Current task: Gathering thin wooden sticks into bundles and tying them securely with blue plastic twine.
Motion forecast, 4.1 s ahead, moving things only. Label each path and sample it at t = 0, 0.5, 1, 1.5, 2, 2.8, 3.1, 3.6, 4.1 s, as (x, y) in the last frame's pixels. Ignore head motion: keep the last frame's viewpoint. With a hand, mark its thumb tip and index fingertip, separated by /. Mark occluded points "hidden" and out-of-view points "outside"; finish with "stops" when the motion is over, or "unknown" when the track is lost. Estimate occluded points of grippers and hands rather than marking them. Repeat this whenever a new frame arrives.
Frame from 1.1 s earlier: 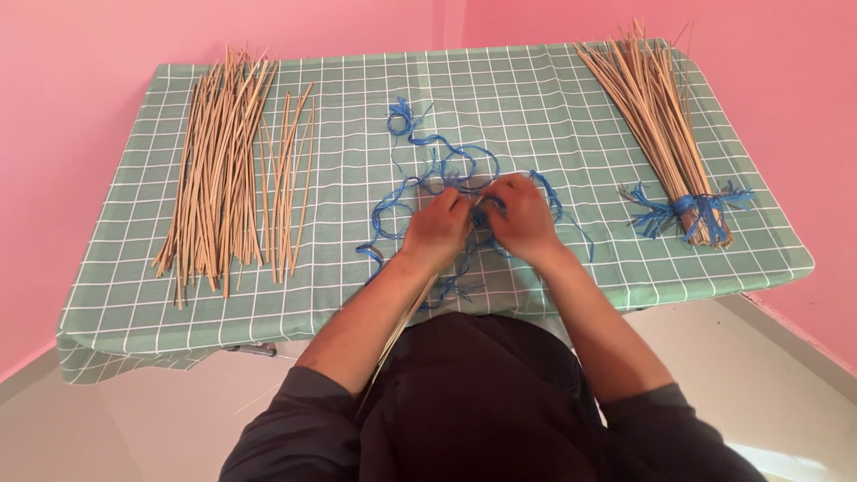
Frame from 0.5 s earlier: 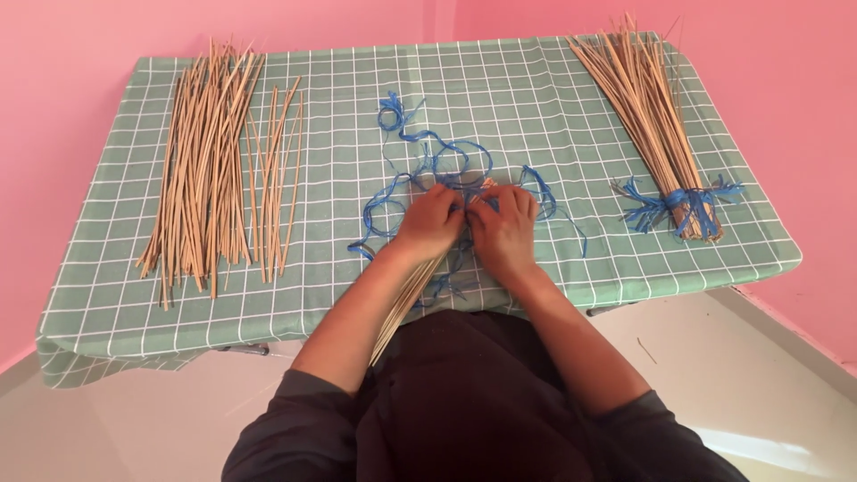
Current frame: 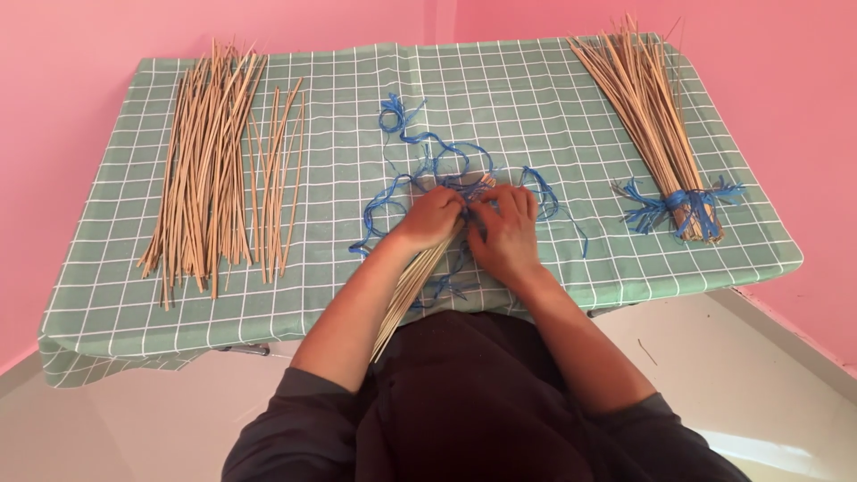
small bundle of thin wooden sticks: (423, 268) (423, 269) (424, 272) (426, 274) (426, 273) (430, 270) (432, 266) (437, 263) (450, 254)
piece of blue plastic twine: (467, 205) (464, 200) (466, 199) (464, 198) (465, 199) (469, 204) (475, 203) (481, 202) (500, 201)
left hand: (458, 202)/(466, 204) (461, 210)/(465, 203) (457, 209)/(463, 203) (457, 208)/(461, 200) (456, 207)/(460, 200) (461, 209)/(462, 200) (462, 202)/(463, 197) (457, 196)/(457, 197) (482, 197)/(480, 192)
right hand: (468, 219)/(474, 210) (468, 208)/(474, 208) (467, 217)/(477, 213) (467, 215)/(471, 212) (471, 206)/(467, 202) (480, 211)/(478, 211) (489, 207)/(490, 211) (507, 223)/(508, 229) (542, 206)/(534, 186)

